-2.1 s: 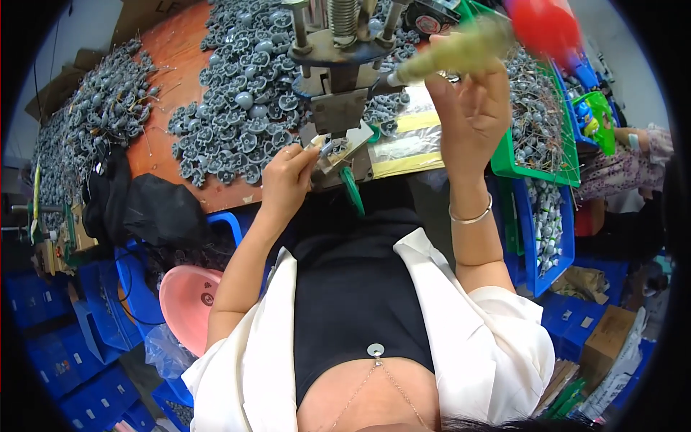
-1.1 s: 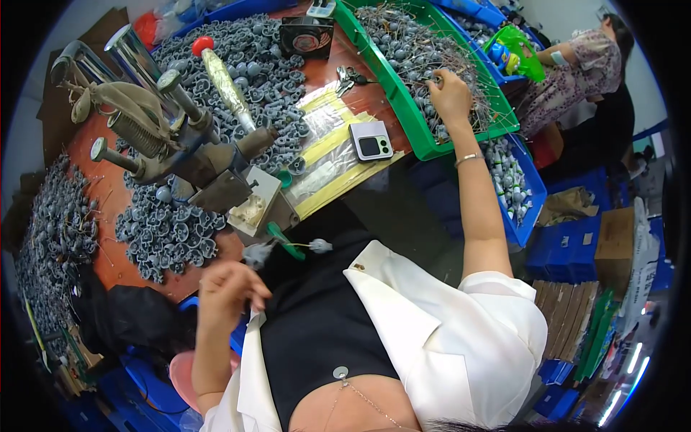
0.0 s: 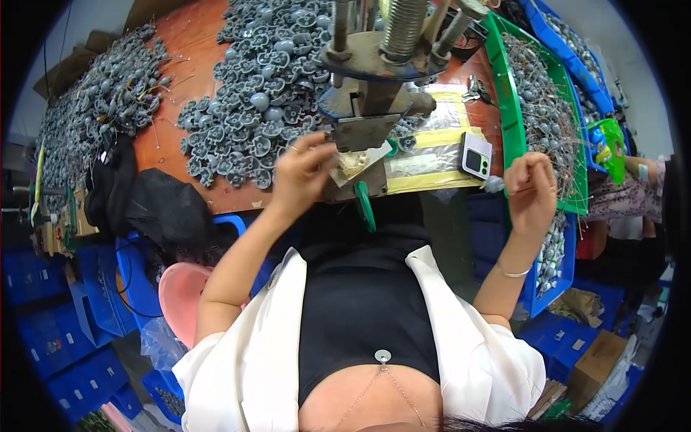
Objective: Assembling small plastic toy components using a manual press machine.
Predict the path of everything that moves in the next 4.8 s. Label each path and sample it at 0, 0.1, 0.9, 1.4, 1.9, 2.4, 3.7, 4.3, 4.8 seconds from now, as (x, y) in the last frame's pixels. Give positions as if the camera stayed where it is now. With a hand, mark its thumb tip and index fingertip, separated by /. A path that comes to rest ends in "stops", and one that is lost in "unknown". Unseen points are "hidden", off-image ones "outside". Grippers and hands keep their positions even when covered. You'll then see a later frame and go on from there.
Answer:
wire with gray plastic ball: (510, 181) (492, 181) (431, 206) (395, 212) (358, 195) (351, 186) (346, 165) (343, 166) (340, 165)
gray plastic half shell: hidden hidden hidden (286, 111) (333, 168) (346, 181) (344, 159) stops
left hand: (333, 163)/(335, 151) (347, 171)/(351, 160) (302, 104)/(303, 106) (286, 123)/(293, 103) (326, 167)/(332, 147) (337, 181)/(349, 165) (342, 168)/(336, 158) stops
right hand: (541, 165)/(530, 161) (520, 163)/(511, 145) (458, 200)/(443, 214) (402, 216)/(394, 224) (357, 197)/(365, 216) (356, 194)/(361, 202) (357, 168)/(364, 153) (399, 149)/(399, 131) (437, 131)/(442, 114)

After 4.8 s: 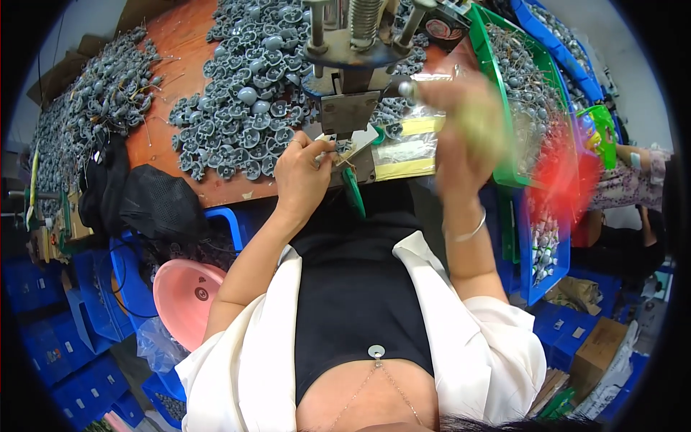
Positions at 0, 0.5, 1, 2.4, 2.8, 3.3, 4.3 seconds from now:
press lever with red knob: (491, 132) (409, 3) (409, 3) hidden hidden hidden hidden
wire with gray plastic ball: (333, 151) (329, 180) hidden hidden hidden hidden hidden
wire with gray plastic ball: hidden hidden hidden hidden (536, 169) (479, 182) (433, 195)
gray plastic half shell: hidden hidden hidden (287, 74) (284, 112) (338, 143) (343, 142)
left hand: (333, 154)/(332, 145) (340, 198)/(339, 206) (129, 91)/(133, 84) (302, 78)/(295, 65) (287, 117)/(289, 100) (344, 151)/(342, 133) (317, 128)/(313, 114)
right hand: (426, 108)/(430, 91) (435, 87)/(444, 70) (534, 105)/(532, 101) (638, 141)/(632, 117) (589, 193)/(584, 168) (481, 197)/(477, 185) (452, 204)/(451, 207)

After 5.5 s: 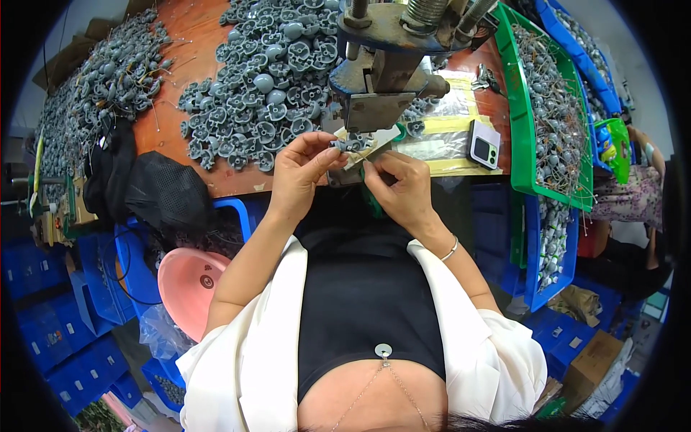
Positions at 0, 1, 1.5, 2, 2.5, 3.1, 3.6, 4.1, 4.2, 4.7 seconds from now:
press lever with red knob: hidden hidden hidden hidden hidden (443, 200) (406, 9) hidden hidden hidden
wire with gray plastic ball: (365, 161) (366, 153) (360, 164) (354, 148) (352, 147) (345, 145) (376, 203) hidden hidden hidden
gray plastic half shell: (339, 145) (356, 142) (355, 142) (355, 142) (359, 142) hidden hidden hidden hidden hidden
left hand: (335, 150)/(336, 139) (341, 163)/(344, 154) (329, 167)/(325, 146) (348, 148)/(344, 136) (349, 152)/(350, 139) (347, 153)/(345, 142) (341, 196)/(346, 211) (217, 84)/(209, 73) (277, 96)/(277, 82) (309, 98)/(310, 82)
right hand: (372, 163)/(379, 172) (382, 149)/(379, 154) (367, 158)/(371, 157) (366, 154)/(370, 137) (417, 106)/(416, 99) (411, 202)/(438, 200) (541, 79)/(543, 74) (573, 86)/(560, 86) (581, 93)/(569, 93) (599, 125)/(594, 112)

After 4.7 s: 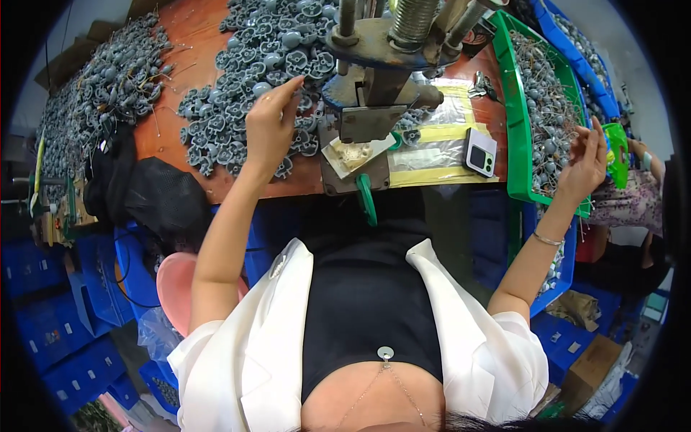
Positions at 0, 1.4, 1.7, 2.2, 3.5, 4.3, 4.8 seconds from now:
wire with gray plastic ball: hidden (384, 221) (365, 184) (359, 174) (353, 186) (347, 156) (345, 156)
gray plastic half shell: hidden hidden (324, 136) (330, 157) (350, 186) (355, 150) hidden
left hand: (307, 107)/(307, 91) (312, 98)/(315, 92) (315, 140)/(321, 131) (325, 162)/(332, 147) (350, 193)/(354, 173) (347, 160)/(347, 149) (346, 159)/(347, 147)
right hand: (596, 132)/(591, 119) (405, 229)/(399, 231) (381, 190)/(379, 192) (374, 184)/(382, 192) (362, 185)/(363, 170) (393, 133)/(397, 132) (447, 168)/(446, 152)

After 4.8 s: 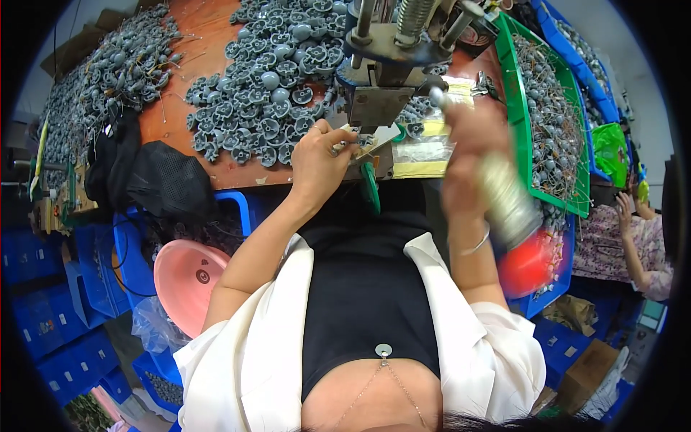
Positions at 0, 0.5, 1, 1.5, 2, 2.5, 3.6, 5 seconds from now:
press lever with red knob: (497, 189) (462, 88) (424, 24) (424, 24) (424, 24) (424, 24) hidden hidden
wire with gray plastic ball: (352, 145) (365, 186) hidden hidden hidden hidden hidden hidden
wire with gray plastic ball: hidden hidden hidden hidden hidden hidden (383, 182) (371, 169)
gray plastic half shell: hidden hidden hidden hidden (261, 96) (347, 135) (363, 138) (363, 138)
gray plastic half shell: hidden hidden hidden hidden hidden hidden (319, 108) (350, 151)
left hand: (353, 147)/(354, 135) (360, 198)/(360, 208) (90, 97)/(91, 88) (271, 128)/(273, 112) (253, 92)/(259, 89) (351, 149)/(342, 136) (316, 118)/(319, 99) (353, 162)/(347, 122)
right hand: (454, 145)/(453, 134) (470, 94)/(467, 86) (538, 114)/(535, 114) (572, 103)/(571, 109) (613, 92)/(606, 93) (636, 132)/(622, 130) (391, 194)/(393, 207) (381, 172)/(377, 182)

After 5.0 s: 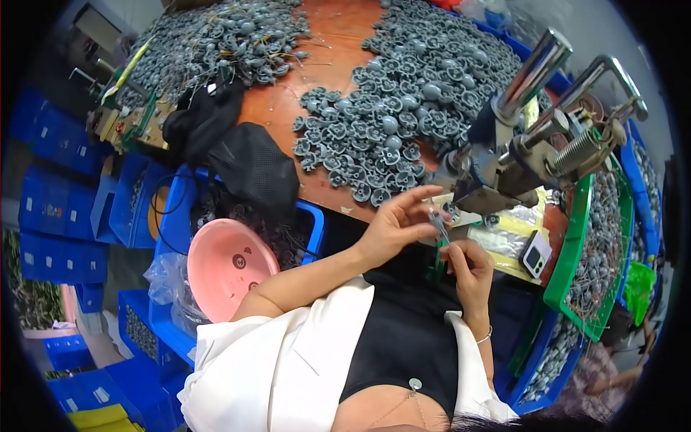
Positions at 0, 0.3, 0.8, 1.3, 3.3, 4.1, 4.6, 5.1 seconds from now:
wire with gray plastic ball: (446, 240) (443, 251) (444, 239) (441, 213) hidden hidden hidden hidden
gray plastic half shell: hidden hidden hidden hidden hidden hidden (444, 209) (460, 208)
left hand: (436, 229)/(443, 192) (436, 258)/(455, 248) (429, 245)/(438, 221) (436, 212)/(438, 201) (385, 109)/(388, 93) (411, 193)/(419, 186) (444, 216)/(443, 206) (444, 157)/(449, 151)
right hand: (453, 245)/(446, 253) (454, 244)/(444, 251) (452, 240)/(454, 237) (446, 222)/(457, 212) (658, 230)/(655, 237) unknown

